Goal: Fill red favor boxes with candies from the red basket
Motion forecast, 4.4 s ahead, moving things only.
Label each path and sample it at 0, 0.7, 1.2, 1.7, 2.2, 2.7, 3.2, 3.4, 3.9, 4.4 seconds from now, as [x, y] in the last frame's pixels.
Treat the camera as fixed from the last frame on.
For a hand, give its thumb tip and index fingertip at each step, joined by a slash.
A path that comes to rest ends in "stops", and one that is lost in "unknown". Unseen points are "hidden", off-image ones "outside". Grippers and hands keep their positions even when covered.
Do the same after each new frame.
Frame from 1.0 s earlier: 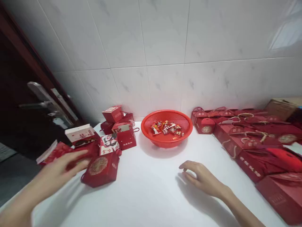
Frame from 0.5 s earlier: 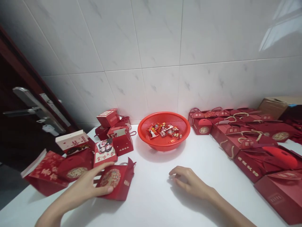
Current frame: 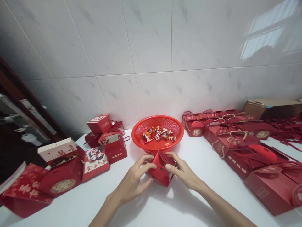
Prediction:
red favor box with gold emblem and cord handles: [161, 168] [160, 166] [157, 171] [154, 175] [158, 172] [157, 176] [158, 181] [158, 180] [159, 174] [161, 172]
left hand: [150, 176]/[157, 169] [157, 160]/[160, 159] [153, 189]/[162, 159] unknown
right hand: [165, 165]/[163, 156] [173, 162]/[175, 161] [170, 159]/[169, 159] [153, 182]/[152, 184] [167, 179]/[156, 161] [165, 186]/[156, 158] [165, 195]/[157, 162] [163, 194]/[159, 162] [163, 169]/[160, 152] [179, 141]/[176, 136]

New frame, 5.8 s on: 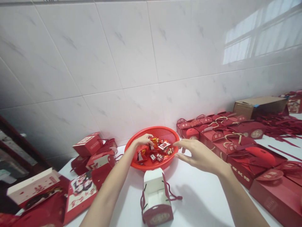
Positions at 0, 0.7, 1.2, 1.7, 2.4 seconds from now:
red candy packet with black character: hidden hidden [160, 137] [174, 136] [175, 137]
left hand: [153, 145]/[154, 142] [151, 152]/[152, 149] [160, 142]/[165, 134] [166, 146]/[171, 141] [152, 154]/[157, 151]
right hand: [175, 153]/[172, 149] [175, 153]/[172, 150] [170, 148]/[169, 142] [174, 141]/[174, 136] [173, 141]/[174, 139]

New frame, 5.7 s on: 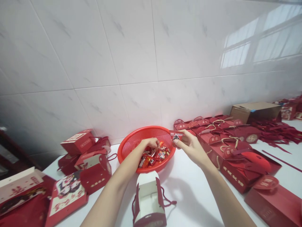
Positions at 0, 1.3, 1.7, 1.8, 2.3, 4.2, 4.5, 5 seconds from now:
dark red wrapped candy: hidden hidden [154, 139] [155, 137] [162, 138] [167, 140] stops
right hand: [174, 140]/[174, 137] [173, 139]/[174, 136] [174, 138]/[174, 137] [174, 137]/[173, 136] [169, 140]/[165, 135] [174, 137]/[171, 133] [174, 138]/[172, 134] [172, 139]/[172, 137]

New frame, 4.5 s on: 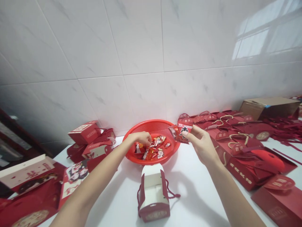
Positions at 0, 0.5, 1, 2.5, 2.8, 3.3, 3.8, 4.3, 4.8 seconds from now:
left hand: [150, 146]/[151, 146] [153, 146]/[151, 140] [152, 161]/[159, 153] [154, 145]/[152, 146] [152, 146]/[150, 146] [148, 145]/[152, 141] [148, 144]/[151, 145] [155, 148]/[161, 141] [158, 147]/[160, 144]

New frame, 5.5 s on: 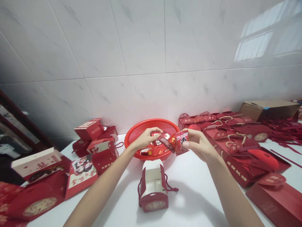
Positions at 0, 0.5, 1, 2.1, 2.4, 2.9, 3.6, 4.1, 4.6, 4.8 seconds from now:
red candy packet with black character: [182, 142] [171, 151] [168, 149] [147, 168] [146, 170] [155, 164] [149, 185] stops
dark red wrapped candy: [168, 144] [161, 153] [160, 153] hidden hidden [150, 182] hidden hidden hidden hidden
red and white wrapped candy: [160, 137] [150, 156] [135, 157] [136, 179] [134, 180] [131, 180] [131, 181] [149, 162] [155, 176] [156, 179]
left hand: [161, 137]/[162, 136] [150, 142]/[155, 141] [141, 144]/[143, 146] [145, 171]/[137, 174] [143, 172]/[137, 175] [141, 171]/[136, 176] [142, 172]/[137, 178] [153, 153]/[157, 152] [153, 166]/[140, 173] [147, 175]/[138, 180]
right hand: [182, 143]/[177, 138] [171, 154]/[165, 147] [169, 152]/[165, 147] [148, 173]/[148, 174] [146, 174]/[148, 176] [156, 165]/[165, 168] [158, 170]/[154, 166] [149, 167]/[150, 168] [164, 177]/[163, 177] [167, 179]/[165, 179]

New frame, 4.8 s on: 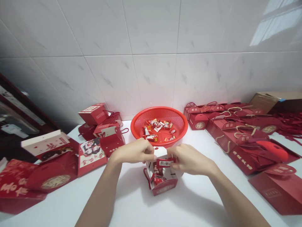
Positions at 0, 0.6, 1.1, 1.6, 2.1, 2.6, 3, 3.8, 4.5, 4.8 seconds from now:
red favor box with gold emblem and cord handles: [162, 174] [164, 178] [160, 174] [163, 170] [162, 167] [163, 166] [165, 171] [166, 170] [165, 169] [164, 171]
red candy packet with black character: [158, 177] [160, 180] [159, 178] [161, 173] [160, 171] [162, 169] [164, 175] [167, 172] [165, 170] hidden
left hand: [156, 160]/[148, 164] [155, 156]/[161, 157] [156, 151]/[162, 150] [159, 148]/[166, 152] [156, 147]/[161, 151] [157, 148]/[162, 152] [162, 150]/[169, 154] [161, 149]/[165, 152] [165, 161]/[167, 154] [168, 165]/[170, 160]
right hand: [175, 164]/[174, 164] [177, 162]/[174, 168] [173, 170]/[168, 174] [170, 168]/[163, 166] [173, 167]/[170, 172] [175, 158]/[166, 162] [169, 173]/[168, 173] [176, 163]/[172, 170] [181, 166]/[172, 157] [176, 164]/[169, 146]

